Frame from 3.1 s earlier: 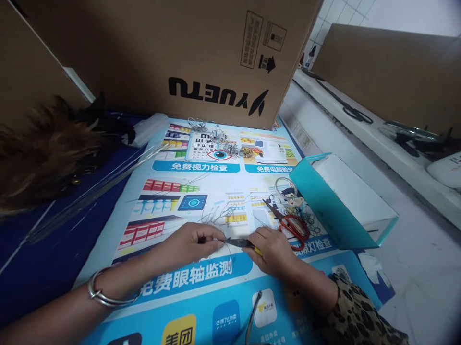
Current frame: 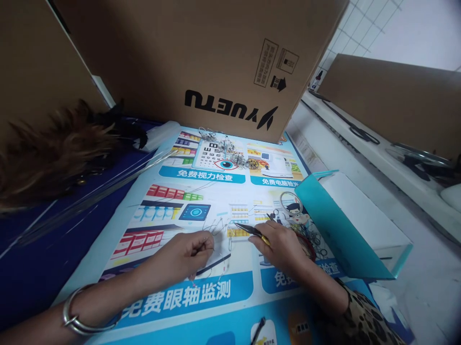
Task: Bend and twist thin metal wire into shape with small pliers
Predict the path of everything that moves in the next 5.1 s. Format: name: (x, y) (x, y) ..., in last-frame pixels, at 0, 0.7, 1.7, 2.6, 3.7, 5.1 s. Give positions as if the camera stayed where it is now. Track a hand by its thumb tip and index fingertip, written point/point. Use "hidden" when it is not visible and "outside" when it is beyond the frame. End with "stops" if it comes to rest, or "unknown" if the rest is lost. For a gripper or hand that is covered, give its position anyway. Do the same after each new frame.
yellow-handled pliers: (255, 232) (256, 238) (255, 241) (245, 256) (242, 262) (241, 258)
thin wire loop with beads: (218, 241) (218, 242) (219, 242) (219, 252) (218, 257) (215, 257)
right hand: (253, 237)/(257, 234) (257, 245)/(261, 239) (260, 244)/(261, 241) (248, 261)/(252, 256) (244, 269)/(250, 263) (254, 254)/(245, 247)

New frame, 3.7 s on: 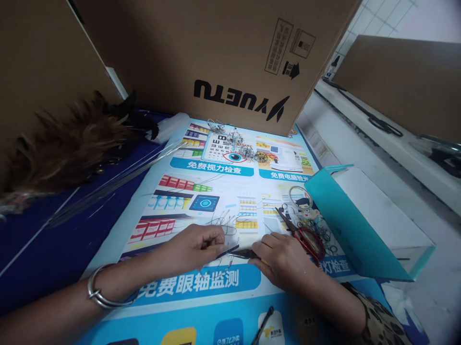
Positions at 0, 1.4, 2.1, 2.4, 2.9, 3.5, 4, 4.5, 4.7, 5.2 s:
yellow-handled pliers: (251, 254) (250, 250) (251, 246) (249, 247) (249, 247) (251, 243) (255, 238) (254, 242) (254, 243) (251, 259)
thin wire loop with beads: (228, 247) (225, 248) (225, 248) (224, 248) (225, 249) (225, 244) (226, 244) (225, 249) (224, 254) (208, 289)
left hand: (225, 246)/(218, 253) (223, 238)/(215, 249) (224, 235)/(214, 247) (225, 234)/(213, 247) (228, 240)/(217, 252) (226, 234)/(220, 248) (225, 243)/(222, 247) (226, 244)/(226, 249) (226, 244)/(221, 251) (224, 259)/(222, 267)
right hand: (252, 261)/(258, 256) (263, 247)/(254, 239) (263, 243)/(255, 236) (262, 245)/(253, 237) (262, 244)/(253, 237) (262, 240)/(256, 233) (265, 237)/(260, 231) (266, 238)/(259, 233) (267, 239)/(260, 235) (263, 251)/(253, 245)

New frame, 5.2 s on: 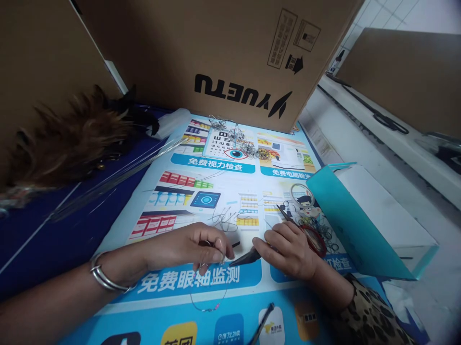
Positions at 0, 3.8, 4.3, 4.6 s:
yellow-handled pliers: (252, 256) (250, 269) (252, 265) (253, 261)
thin wire loop with beads: (209, 286) (199, 297) (203, 294) (206, 292)
left hand: (226, 256)/(223, 263) (218, 273)/(214, 279) (219, 278)/(217, 288) (222, 277)/(219, 287)
right hand: (264, 248)/(255, 242) (263, 261)/(260, 259) (264, 259)/(261, 256) (267, 254)/(262, 251)

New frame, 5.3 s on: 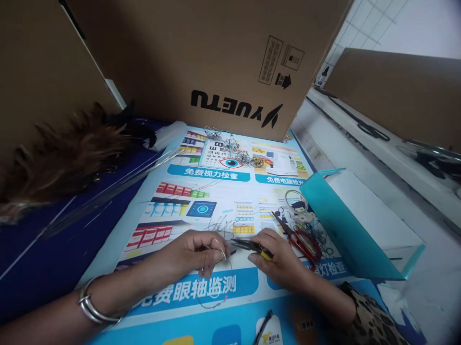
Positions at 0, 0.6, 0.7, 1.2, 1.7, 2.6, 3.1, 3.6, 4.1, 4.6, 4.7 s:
yellow-handled pliers: (254, 247) (255, 242) (254, 245) (251, 249) (254, 245) (250, 252) (255, 239) (252, 245) (256, 240) (256, 253) (253, 257)
thin wire loop with beads: (216, 280) (219, 261) (219, 260) (219, 267) (223, 271) (224, 269) (225, 255) (226, 250) (227, 249) (222, 259) (219, 259)
left hand: (226, 253)/(224, 259) (228, 250)/(223, 259) (227, 251)/(223, 259) (224, 256)/(222, 262) (224, 261)/(225, 268) (226, 260)/(220, 269) (228, 248)/(220, 262) stops
right hand: (252, 257)/(249, 244) (255, 248)/(253, 240) (254, 250)/(252, 241) (252, 255)/(249, 246) (251, 252)/(249, 246) (249, 259)/(246, 249) (255, 248)/(253, 234) (249, 253)/(248, 240) (255, 247)/(254, 236) (262, 256)/(256, 244) (261, 259)/(254, 248)

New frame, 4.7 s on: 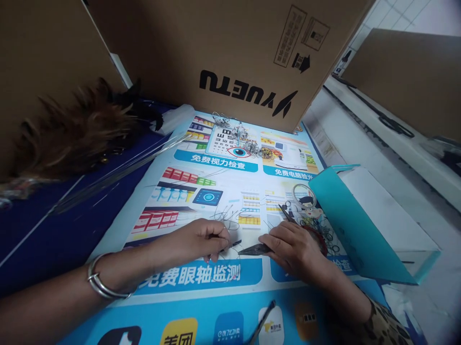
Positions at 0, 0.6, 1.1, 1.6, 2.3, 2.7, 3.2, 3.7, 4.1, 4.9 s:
yellow-handled pliers: (260, 249) (255, 255) (259, 248) (262, 237) (257, 245) (256, 243) (251, 245) stops
thin wire loop with beads: (226, 249) (223, 253) (225, 253) (231, 245) (232, 252) (232, 253) (228, 258) (227, 260) (228, 259) (229, 253)
right hand: (268, 252)/(261, 240) (263, 256)/(258, 248) (262, 255)/(257, 243) (266, 244)/(263, 234) (260, 252)/(257, 240) (259, 248)/(257, 236) (262, 245)/(256, 236) (264, 246)/(257, 236) (264, 246)/(257, 238) (255, 253)/(255, 245)

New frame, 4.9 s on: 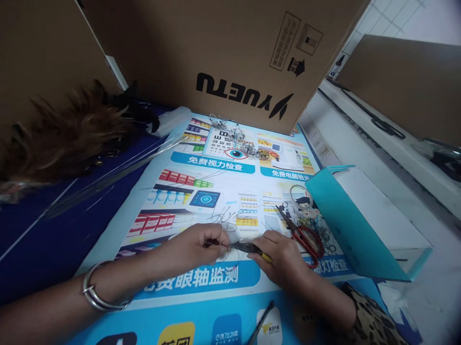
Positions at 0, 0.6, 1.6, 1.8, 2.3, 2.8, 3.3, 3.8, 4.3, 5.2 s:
yellow-handled pliers: (251, 248) (250, 249) (249, 251) (249, 251) (249, 252) (251, 251) (250, 251) (250, 251) (249, 252) (258, 240)
thin wire loop with beads: (226, 255) (227, 258) (226, 260) (225, 261) (226, 261) (223, 258) (226, 258) (225, 261) (226, 261) (228, 225)
left hand: (228, 250)/(225, 254) (228, 249)/(224, 256) (227, 251)/(222, 258) (226, 251)/(220, 258) (228, 250)/(222, 258) (224, 250)/(227, 255) (228, 247)/(226, 254) (229, 250)/(222, 256) (229, 251)/(222, 257) (222, 220)/(220, 230)

